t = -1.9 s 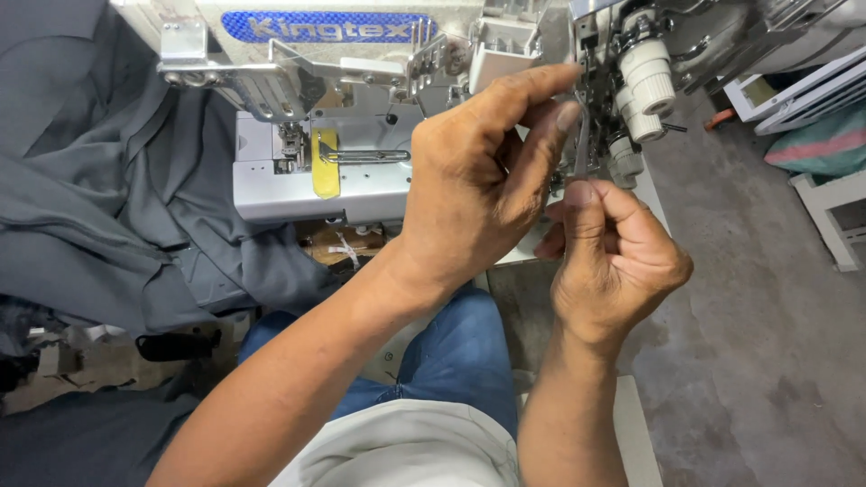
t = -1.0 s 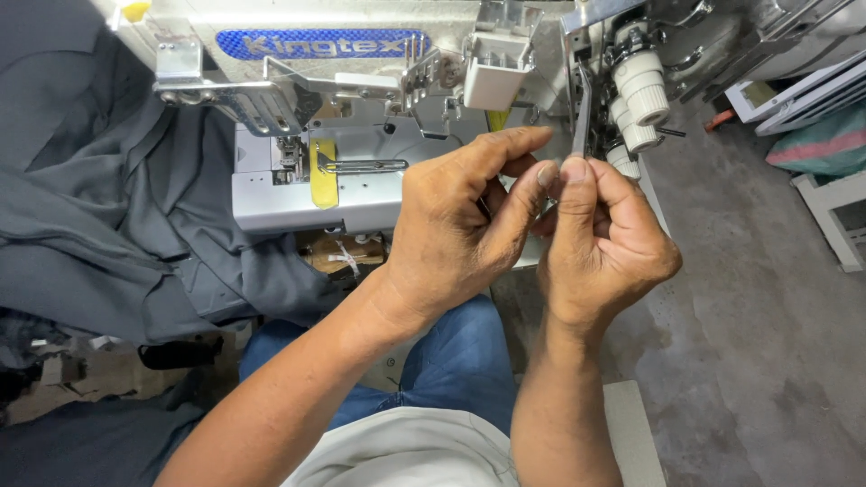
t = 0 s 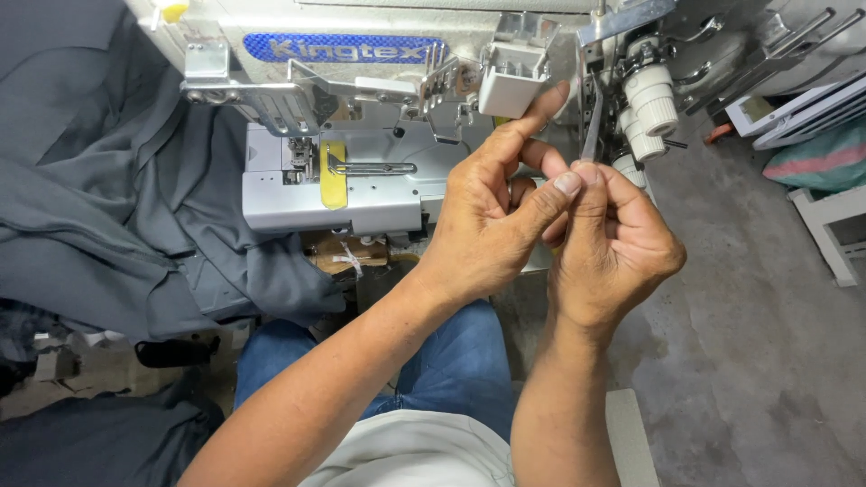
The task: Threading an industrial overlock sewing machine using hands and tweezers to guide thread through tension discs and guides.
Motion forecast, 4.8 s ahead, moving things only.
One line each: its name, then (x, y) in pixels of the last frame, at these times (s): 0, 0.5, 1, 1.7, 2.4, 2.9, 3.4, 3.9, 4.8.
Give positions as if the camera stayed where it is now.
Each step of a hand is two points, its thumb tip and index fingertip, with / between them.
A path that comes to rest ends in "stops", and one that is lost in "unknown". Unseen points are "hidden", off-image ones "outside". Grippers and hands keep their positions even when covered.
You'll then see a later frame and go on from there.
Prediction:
curved metal tweezers: (591, 139) (589, 142) (587, 143) (591, 148) (591, 158) (587, 152) (581, 186) (575, 179) (604, 152)
left hand: (575, 178)/(560, 90) (576, 180)/(562, 89) (573, 180)/(559, 89) (575, 179)/(562, 88) (576, 178)/(565, 91) (576, 175)/(565, 92) (556, 143)/(568, 129) (552, 123)/(562, 144) (567, 142)/(574, 97)
right hand: (591, 166)/(577, 163) (591, 166)/(568, 168) (590, 168)/(569, 164) (590, 177)/(565, 180) (590, 180)/(565, 174) (589, 172)/(566, 173) (588, 207)/(569, 209) (579, 198)/(561, 210) (604, 174)/(579, 184)

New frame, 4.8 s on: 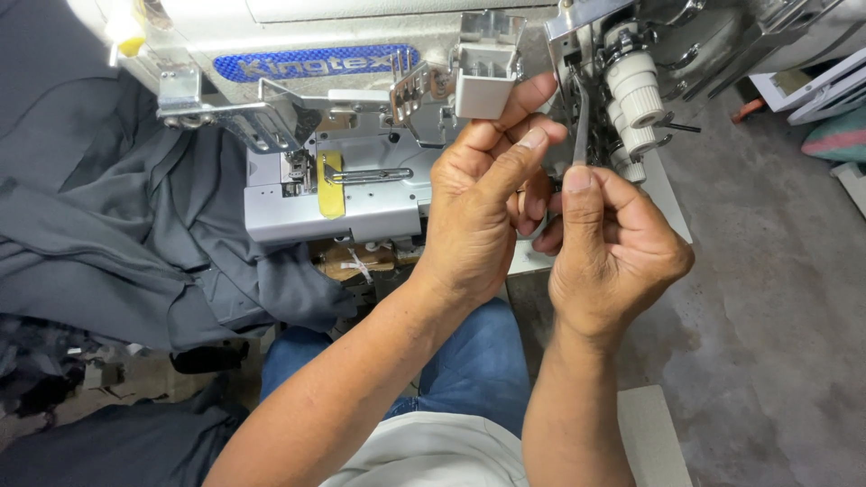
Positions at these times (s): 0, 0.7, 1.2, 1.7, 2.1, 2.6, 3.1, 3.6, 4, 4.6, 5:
curved metal tweezers: (580, 143) (575, 142) (575, 143) (572, 141) (568, 142) (570, 140) (568, 142) (571, 138) (571, 137) (569, 169) (566, 172)
left hand: (540, 136)/(549, 87) (540, 136)/(549, 86) (539, 136)/(547, 91) (538, 133)/(547, 85) (534, 131)/(543, 82) (531, 135)/(543, 87) (529, 139)/(542, 94) (526, 141)/(538, 97) (522, 138)/(536, 96) (529, 123)/(553, 117) (525, 114)/(547, 120)
right hand: (580, 166)/(560, 178) (576, 164)/(559, 174) (577, 164)/(553, 179) (575, 162)/(550, 181) (568, 163)/(543, 186) (570, 160)/(547, 201) (569, 162)/(549, 211) (571, 161)/(551, 181) (572, 160)/(552, 171) (572, 190)/(552, 199) (568, 191)/(551, 201)

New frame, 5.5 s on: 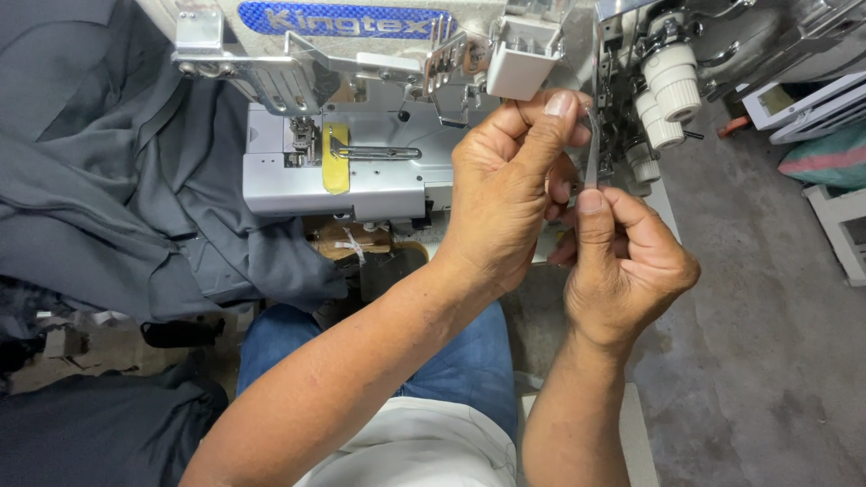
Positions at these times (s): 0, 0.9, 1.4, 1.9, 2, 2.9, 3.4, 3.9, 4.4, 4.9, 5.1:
curved metal tweezers: (591, 169) (611, 147) (609, 133) (603, 128) (602, 128) (595, 130) (601, 138) (613, 166) (635, 138) (622, 117) (619, 117)
left hand: (564, 103)/(585, 111) (556, 109)/(574, 92) (569, 120)/(585, 82) (568, 120)/(582, 73) (567, 118)/(582, 76) (571, 123)/(576, 70) (579, 138)/(585, 70) (564, 137)/(574, 90) (454, 228)/(464, 196) (387, 261)/(400, 235) (385, 250)/(398, 227)
right hand: (592, 193)/(584, 190) (612, 173)/(591, 176) (610, 156)/(577, 178) (604, 149)/(576, 171) (602, 149)/(576, 170) (598, 151)/(572, 164) (606, 159)/(582, 167) (613, 188)/(598, 186) (641, 159)/(669, 153) (639, 136)/(657, 131) (633, 138)/(655, 138)

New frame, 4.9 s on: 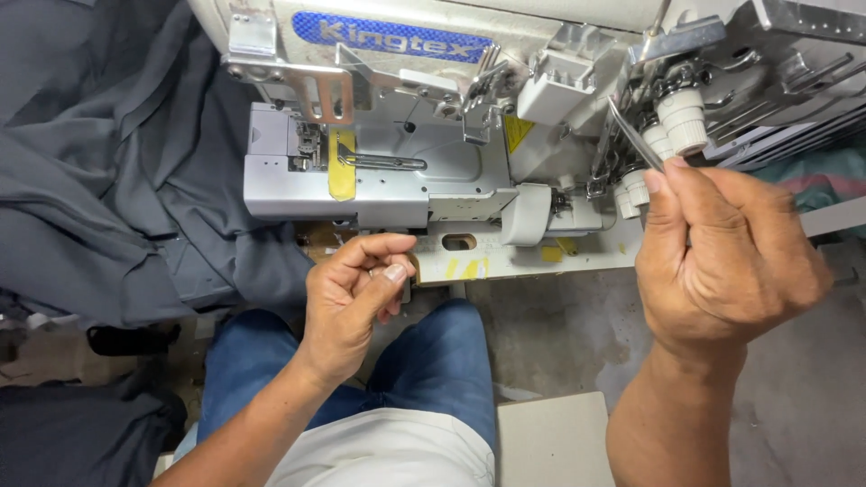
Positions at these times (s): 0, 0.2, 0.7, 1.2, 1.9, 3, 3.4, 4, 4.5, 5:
curved metal tweezers: (640, 146) (638, 147) (634, 232) (625, 247) (649, 244) (615, 178) (617, 174) (622, 147) (622, 148) (611, 143)
left hand: (398, 269)/(410, 244) (398, 259)/(409, 236) (595, 175)/(596, 135) (567, 114)/(605, 78) (611, 150)/(610, 144) (606, 140)/(602, 140) (590, 145)/(593, 125) (529, 183)/(521, 167) (539, 161)/(531, 148) (595, 63)/(608, 57)
right hand: (655, 164)/(670, 161) (651, 167)/(668, 167) (639, 243)/(653, 234) (633, 268)/(645, 261) (653, 255)/(657, 242) (621, 199)/(644, 177) (628, 193)/(640, 180) (630, 168)/(642, 163) (631, 166)/(646, 159) (618, 160)/(636, 158)

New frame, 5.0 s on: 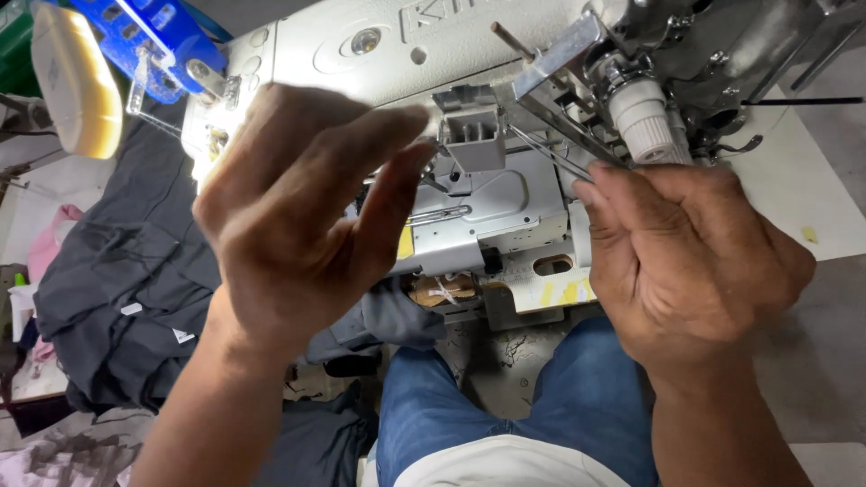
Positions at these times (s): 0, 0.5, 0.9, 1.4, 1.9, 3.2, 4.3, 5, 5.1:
curved metal tweezers: (560, 161) (561, 159) (581, 165) (574, 162) (588, 174) (570, 135) (454, 203) (460, 273) (459, 291)
left hand: (422, 133)/(420, 129) (465, 153)/(459, 155) (445, 335)/(440, 316) (434, 383)/(432, 374) (426, 395)/(426, 386) (425, 411)/(426, 404) (355, 280)/(331, 239) (298, 237)/(313, 241) (271, 247)/(295, 245)
right hand: (579, 175)/(595, 169) (582, 185)/(601, 173) (596, 191)/(619, 176) (598, 182)/(615, 177) (603, 186)/(624, 182) (586, 120)/(598, 132) (453, 206)/(486, 202) (462, 289)/(486, 263) (459, 301)/(482, 273)

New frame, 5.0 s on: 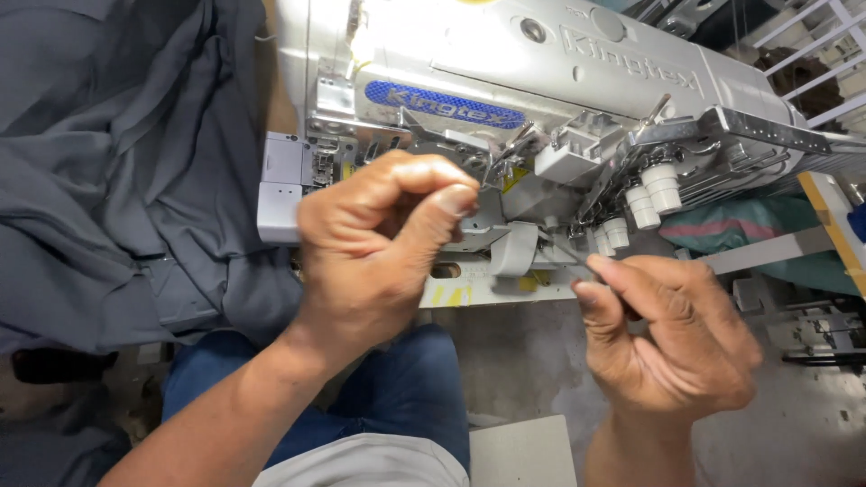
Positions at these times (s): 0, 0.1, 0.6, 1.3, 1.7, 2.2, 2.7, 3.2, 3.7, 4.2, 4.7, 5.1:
curved metal tweezers: (574, 264) (570, 279) (525, 262) (512, 249) (614, 188) (628, 167) stops
left hand: (461, 188)/(469, 197) (430, 188)/(438, 194) (452, 219)/(457, 213) (451, 216)/(477, 206) (506, 228)/(528, 196) (472, 242)/(490, 228) (438, 250)/(458, 241) (427, 255)/(446, 249) (417, 262)/(436, 256) (412, 265)/(430, 259) (405, 271)/(421, 267) (399, 274)/(415, 270)
right hand: (586, 277)/(601, 260) (581, 287)/(595, 268) (542, 277)/(559, 258) (528, 258)/(537, 249) (638, 209)/(648, 211) (642, 166)/(655, 171) (634, 164)/(645, 172) stops

